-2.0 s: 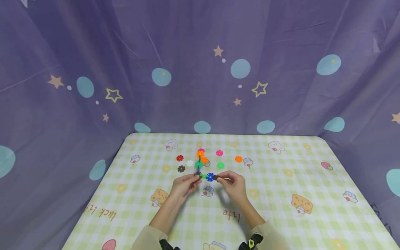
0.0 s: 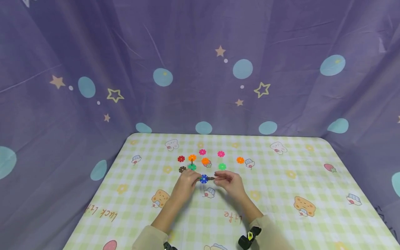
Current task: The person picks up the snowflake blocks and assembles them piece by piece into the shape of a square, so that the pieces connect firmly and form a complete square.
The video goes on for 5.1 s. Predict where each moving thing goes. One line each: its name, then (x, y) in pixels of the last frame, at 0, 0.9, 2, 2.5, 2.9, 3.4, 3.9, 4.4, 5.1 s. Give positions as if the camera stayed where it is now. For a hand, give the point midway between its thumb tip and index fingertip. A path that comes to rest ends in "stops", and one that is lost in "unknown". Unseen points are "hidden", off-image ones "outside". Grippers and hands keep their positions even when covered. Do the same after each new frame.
light green snowflake block: (223, 167) (222, 179) (217, 183) (218, 183) (218, 183) (218, 183) (218, 183) (218, 182) (222, 181)

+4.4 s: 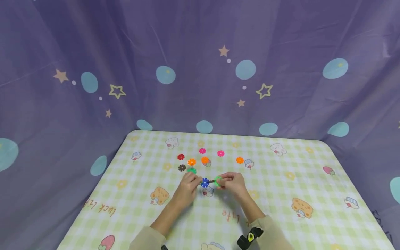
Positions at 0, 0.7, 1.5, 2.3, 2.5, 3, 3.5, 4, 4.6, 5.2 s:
multicolored snowflake block assembly: (194, 172) (195, 170) (195, 170) (198, 175) (199, 175) (198, 173) (200, 173) (200, 170) (200, 166) (202, 160)
light green snowflake block: (217, 181) (221, 180) (222, 180) (224, 182) (224, 183) (224, 183) (225, 183) (224, 185) (219, 184) (209, 180)

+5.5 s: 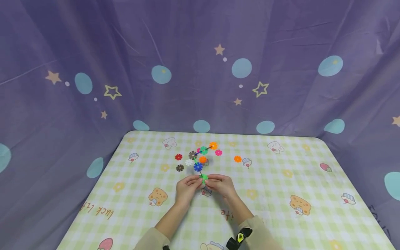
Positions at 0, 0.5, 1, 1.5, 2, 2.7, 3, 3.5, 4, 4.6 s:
multicolored snowflake block assembly: (196, 160) (188, 159) (186, 158) (188, 159) (192, 160) (200, 161) (201, 162) (202, 162) (202, 162) (182, 151)
light green snowflake block: (204, 178) (197, 176) (194, 175) (195, 176) (198, 177) (204, 178) (204, 178) (203, 180) (202, 182) (187, 166)
orange snowflake block: (238, 159) (237, 158) (226, 173) (220, 192) (219, 191) (212, 178) (211, 177) (210, 178) (207, 180) (192, 161)
left hand: (197, 178) (189, 175) (186, 175) (187, 175) (190, 176) (196, 177) (197, 177) (197, 179) (195, 179) (181, 165)
right hand: (202, 179) (224, 163) (219, 184) (213, 194) (213, 190) (210, 177) (209, 177) (206, 178) (203, 180) (195, 169)

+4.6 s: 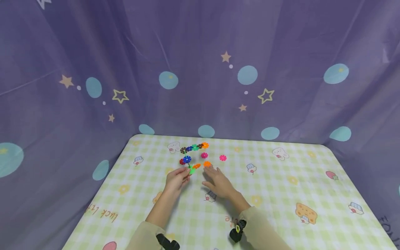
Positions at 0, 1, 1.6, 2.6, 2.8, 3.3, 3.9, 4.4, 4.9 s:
multicolored snowflake block assembly: (187, 156) (190, 162) (193, 165) (201, 169) (201, 169) (202, 169) (200, 165) (200, 164) (188, 161)
light green snowflake block: (192, 171) (193, 179) (197, 180) (199, 181) (200, 181) (201, 182) (201, 181) (200, 179) (190, 172)
orange snowflake block: (197, 166) (198, 175) (202, 177) (206, 180) (206, 181) (206, 183) (206, 180) (206, 178) (194, 170)
orange snowflake block: (208, 165) (217, 187) (217, 187) (214, 181) (214, 182) (213, 183) (213, 180) (212, 178) (201, 169)
left hand: (185, 169) (186, 177) (190, 179) (194, 180) (194, 181) (195, 181) (194, 180) (194, 176) (183, 171)
right hand: (199, 174) (212, 193) (212, 188) (211, 180) (211, 181) (211, 181) (210, 178) (209, 175) (200, 175)

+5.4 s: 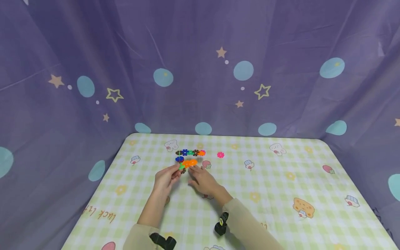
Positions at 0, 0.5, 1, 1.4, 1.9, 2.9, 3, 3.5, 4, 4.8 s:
multicolored snowflake block assembly: (181, 158) (183, 160) (186, 162) (188, 162) (189, 162) (191, 164) (191, 164) (194, 165) stops
light green snowflake block: (182, 167) (184, 168) (186, 170) (187, 171) (189, 172) (191, 174) (191, 175) stops
orange snowflake block: (187, 164) (189, 165) (192, 167) (193, 169) (194, 170) (196, 173) (197, 173) stops
orange snowflake block: (193, 162) (196, 165) (198, 167) (200, 169) (201, 169) (203, 173) (203, 173) stops
white snowflake block: (200, 170) (205, 172) (221, 178) (221, 176) (222, 176) (216, 176) (215, 176) stops
left hand: (176, 165) (177, 166) (181, 168) (182, 169) (182, 170) (184, 172) (184, 172) stops
right hand: (184, 176) (199, 182) (216, 188) (217, 179) (218, 176) (214, 176) (214, 175) (211, 174) stops

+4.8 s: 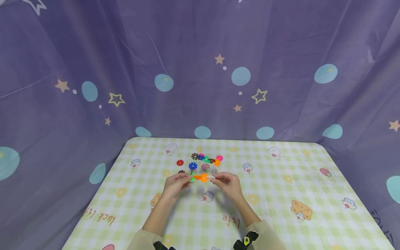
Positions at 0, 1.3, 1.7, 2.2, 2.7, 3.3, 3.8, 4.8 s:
multicolored snowflake block assembly: (194, 165) (186, 169) (172, 166) (161, 161) (168, 167) (177, 167) (181, 168) (189, 165)
orange snowflake block: (204, 178) (196, 181) (183, 177) (173, 171) (179, 176) (188, 178) (192, 179) (200, 180)
white snowflake block: (211, 178) (203, 180) (190, 176) hidden hidden hidden hidden (206, 179)
dark brown snowflake block: (181, 172) (181, 172) (181, 172) (182, 173) (206, 183) (214, 184) (212, 183) (212, 180)
left hand: (186, 175) (188, 180) (174, 176) (164, 171) (172, 177) (179, 178) (184, 179) (191, 178)
right hand: (208, 179) (200, 180) (187, 176) (176, 185) (202, 192) (205, 185) (207, 182) (207, 177)

